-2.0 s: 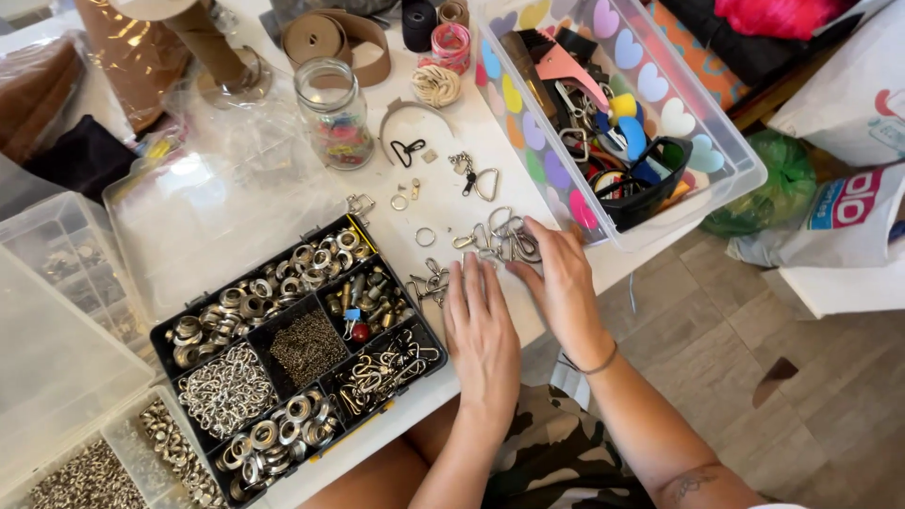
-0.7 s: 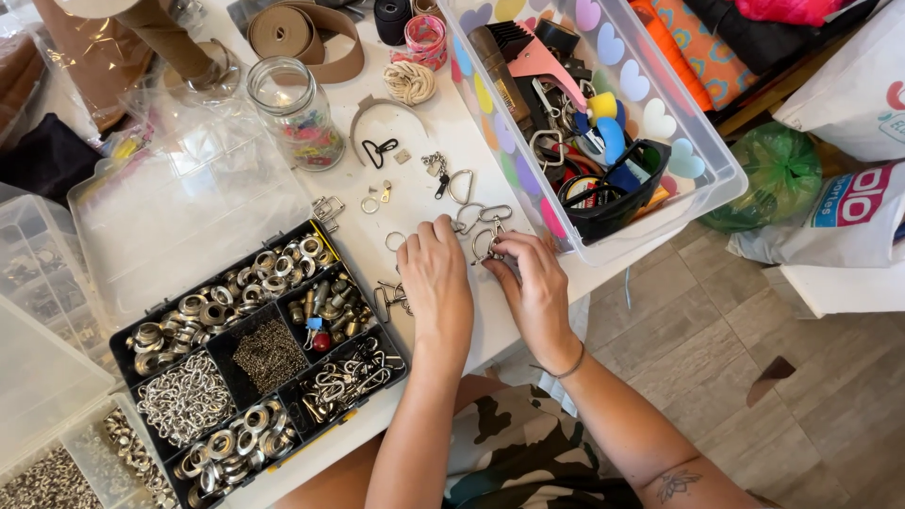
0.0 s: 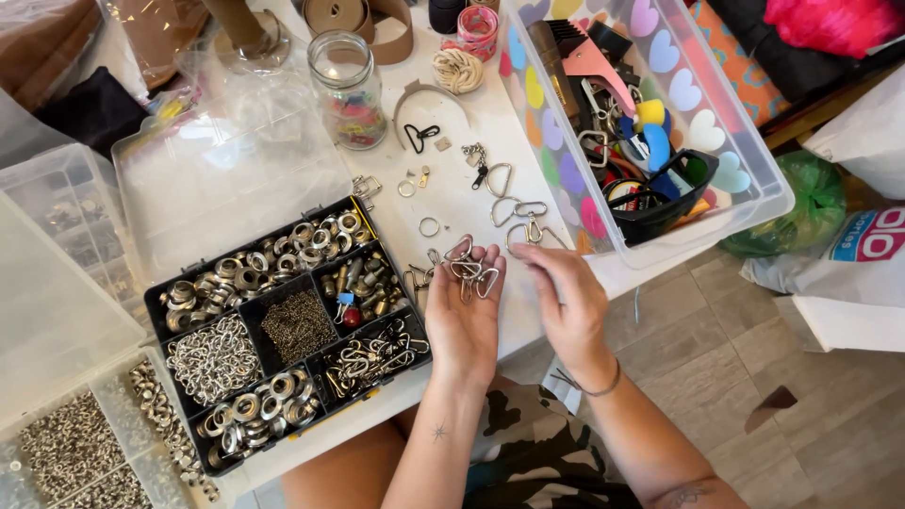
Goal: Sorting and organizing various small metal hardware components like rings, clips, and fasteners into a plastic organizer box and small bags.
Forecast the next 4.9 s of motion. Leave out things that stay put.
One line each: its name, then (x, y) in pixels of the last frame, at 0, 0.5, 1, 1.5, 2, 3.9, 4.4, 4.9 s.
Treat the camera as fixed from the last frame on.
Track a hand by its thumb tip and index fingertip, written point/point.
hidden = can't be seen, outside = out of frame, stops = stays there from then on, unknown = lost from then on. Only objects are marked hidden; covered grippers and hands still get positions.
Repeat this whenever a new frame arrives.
black organizer box with clear hinged lid: (287, 332) (287, 332) (287, 332) (287, 332) (287, 332) (310, 381) (296, 381) (314, 376)
bunch of silver swivel clasps: (470, 271) (400, 346) (404, 404) stops
silver D-ring: (505, 211) (505, 211) (505, 211) (489, 219) stops
silver D-ring: (552, 239) (550, 250) (479, 280) (472, 281) hidden hidden hidden (439, 299)
left hand: (439, 269)/(467, 245) (382, 352)/(390, 331) (384, 364)/(388, 337) (430, 373)/(405, 349) (404, 419)/(383, 398) outside unknown
right hand: (525, 260)/(519, 247) (544, 292)/(556, 260) (476, 300)/(481, 260) (459, 288)/(463, 241) (372, 272)/(371, 208) (342, 203)/(338, 142) (329, 206)/(331, 195) (373, 197)/(368, 173)

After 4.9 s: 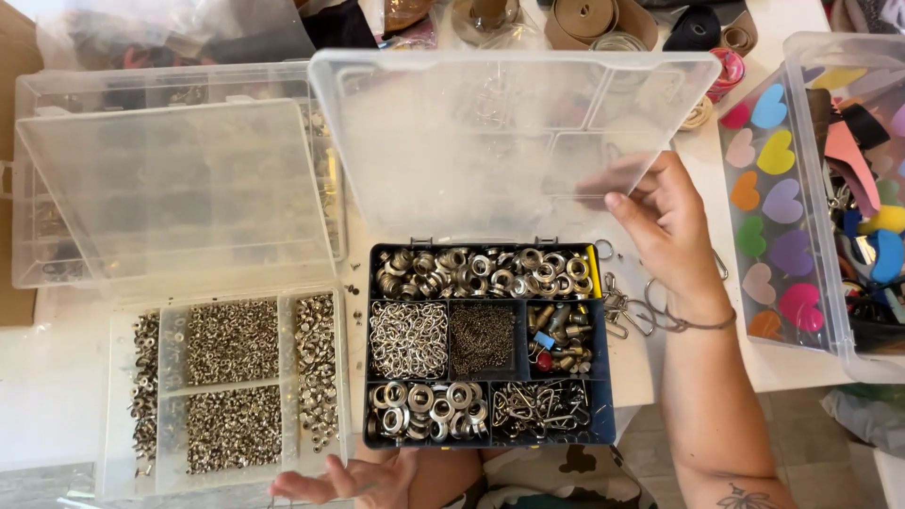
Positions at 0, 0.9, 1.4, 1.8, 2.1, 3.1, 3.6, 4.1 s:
black organizer box with clear hinged lid: (488, 344) (500, 378) (495, 343) (493, 341) (502, 342) (485, 334) (501, 327) (484, 340)
crumpled thin clear plastic bag: hidden (441, 171) (441, 171) (441, 171) (441, 171) (441, 171) (441, 171) (421, 149)
left hand: (416, 451)/(322, 459) (456, 467)/(409, 490) (615, 479)/(586, 421) (469, 341)/(501, 335) (469, 344)/(472, 347) (457, 369)/(493, 352) (395, 393)/(388, 359) (410, 420)/(403, 394)
right hand: (608, 196)/(613, 172) (632, 291)/(612, 252) (623, 197)/(602, 182) (622, 197)/(593, 188) (628, 204)/(597, 199) (601, 202)/(574, 188) (611, 268)/(582, 246) (459, 146)/(457, 149)

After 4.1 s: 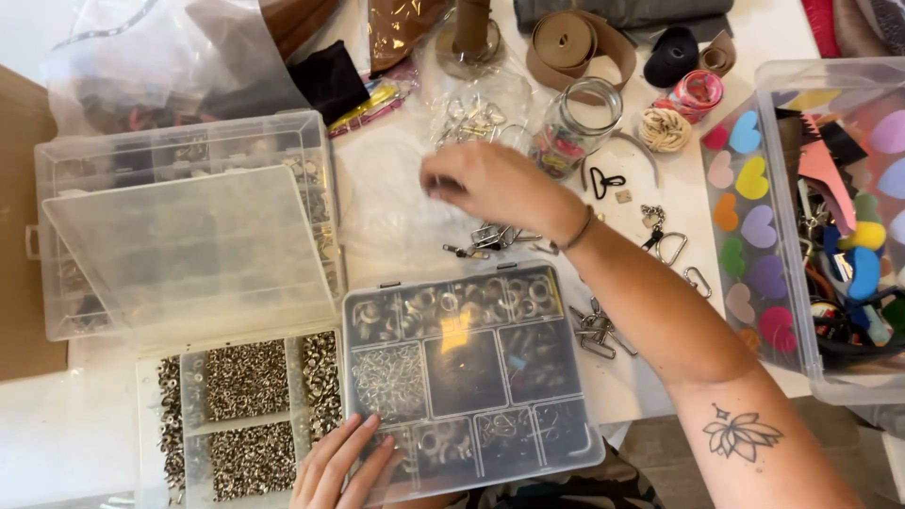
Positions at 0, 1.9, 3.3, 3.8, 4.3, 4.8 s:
black organizer box with clear hinged lid: (467, 379) (453, 403) (478, 401) (464, 402) (467, 412) (476, 410)
crumpled thin clear plastic bag: (403, 191) (372, 128) (372, 128) (372, 128) (372, 128) (429, 149)
left hand: (403, 454)/(394, 434) (274, 491)/(296, 456) (404, 508)/(403, 501) (391, 501)/(397, 489) (392, 506)/(398, 493) (399, 500)/(409, 495)
right hand: (436, 194)/(433, 198) (630, 321)/(626, 301) (569, 322)/(562, 292) (568, 318)/(557, 289) (403, 208)/(387, 185) (445, 244)/(436, 223)

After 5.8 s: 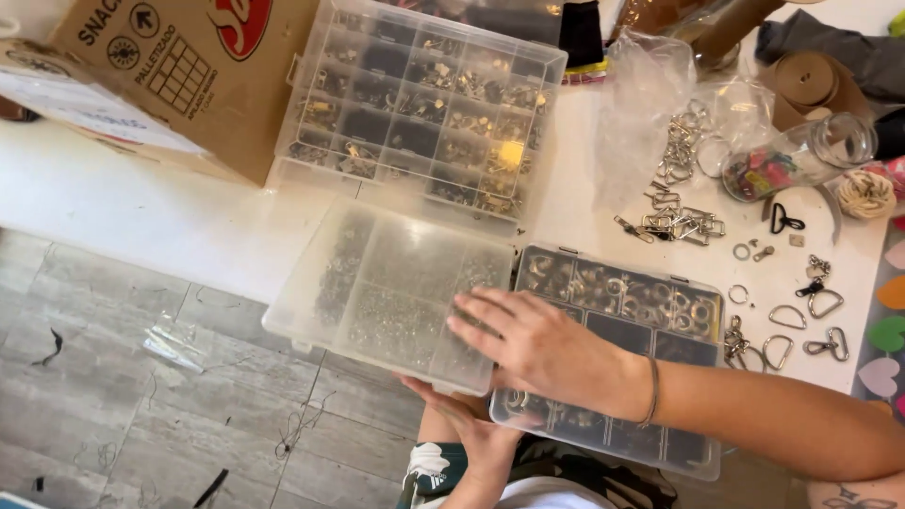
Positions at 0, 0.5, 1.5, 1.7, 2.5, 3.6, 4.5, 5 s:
translucent lidded box of small rivets: (396, 294) (399, 302) (396, 299) (395, 293) (415, 269) stops
large clear multi-compartment case: (421, 110) (423, 113) (462, 80) (429, 62) (431, 57) (456, 80) (437, 98) (437, 98)
small plastic bag of metal hardware: hidden hidden hidden hidden hidden (615, 190) (627, 200) (625, 219)
crumpled thin clear plastic bag: (636, 116) (636, 116) (636, 116) (636, 116) (636, 116) (645, 153) (658, 173) (652, 173)
left hand: (537, 419)/(414, 385) (520, 397)/(401, 387) (512, 395)/(398, 390) (513, 392)/(399, 385) (487, 252)/(415, 195) (543, 183)/(543, 175) (619, 233)/(616, 153) (600, 199)/(614, 199)
right hand: (496, 363)/(450, 326) (510, 116)/(538, 120) (569, 25)/(556, 41) (532, 5)/(514, 31) (546, 5)/(512, 27) (627, 221)/(614, 207) (665, 194)/(646, 177) (677, 241)/(649, 226)

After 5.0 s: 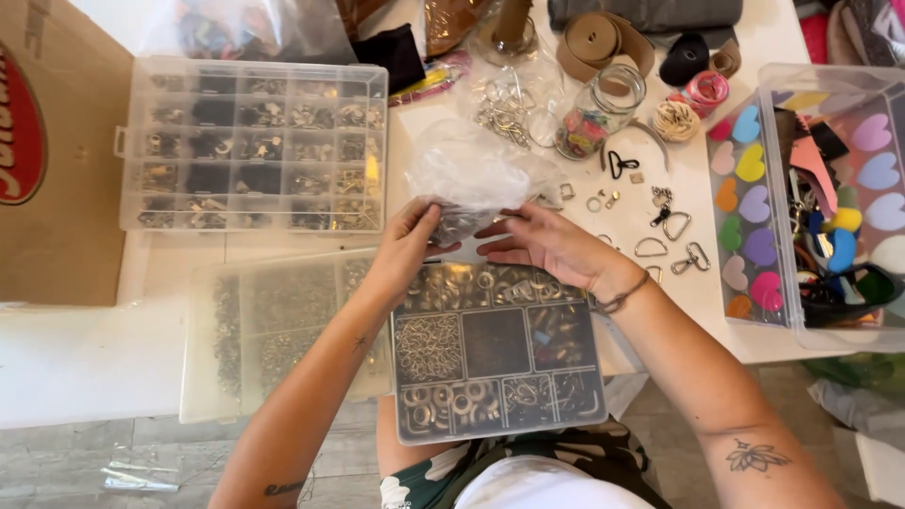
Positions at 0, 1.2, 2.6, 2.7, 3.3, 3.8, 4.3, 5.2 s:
small plastic bag of metal hardware: (464, 219) (513, 346) (504, 345) (507, 344) (508, 344) (528, 340) (757, 385) (505, 343)
crumpled thin clear plastic bag: (474, 170) (473, 206) (473, 206) (473, 206) (473, 206) (473, 206) (473, 206) hidden
left hand: (437, 208)/(451, 203) (446, 331)/(461, 275) (475, 331)/(484, 322) (473, 331)/(482, 316) (468, 340)/(477, 309) (522, 401)/(494, 364) (490, 421)/(499, 428) (482, 342)/(470, 329)
right hand: (509, 226)/(487, 218) (522, 331)/(527, 323) (519, 323)/(514, 320) (524, 320)/(514, 306) (541, 329)/(539, 285) (548, 311)/(543, 306) (805, 353)/(786, 345) (493, 321)/(488, 296)

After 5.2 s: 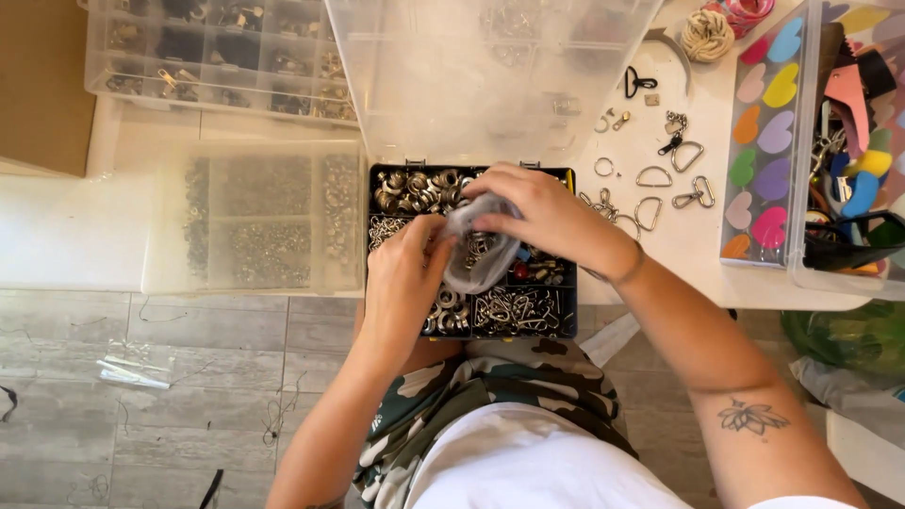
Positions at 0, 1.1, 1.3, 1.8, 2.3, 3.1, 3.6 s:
crumpled thin clear plastic bag: hidden hidden hidden hidden (474, 104) (501, 364) (552, 269)
left hand: (457, 242)/(446, 229) (460, 264)/(465, 236) (462, 254)/(463, 245) (392, 150)/(304, 83) (412, 227)/(412, 221) (350, 134)/(354, 171) (337, 168)/(352, 173)
right hand: (471, 222)/(470, 199) (497, 274)/(488, 249) (498, 273)/(489, 244) (576, 173)/(599, 132) (529, 129)/(521, 89) (553, 336)/(548, 333) (565, 276)/(589, 242)

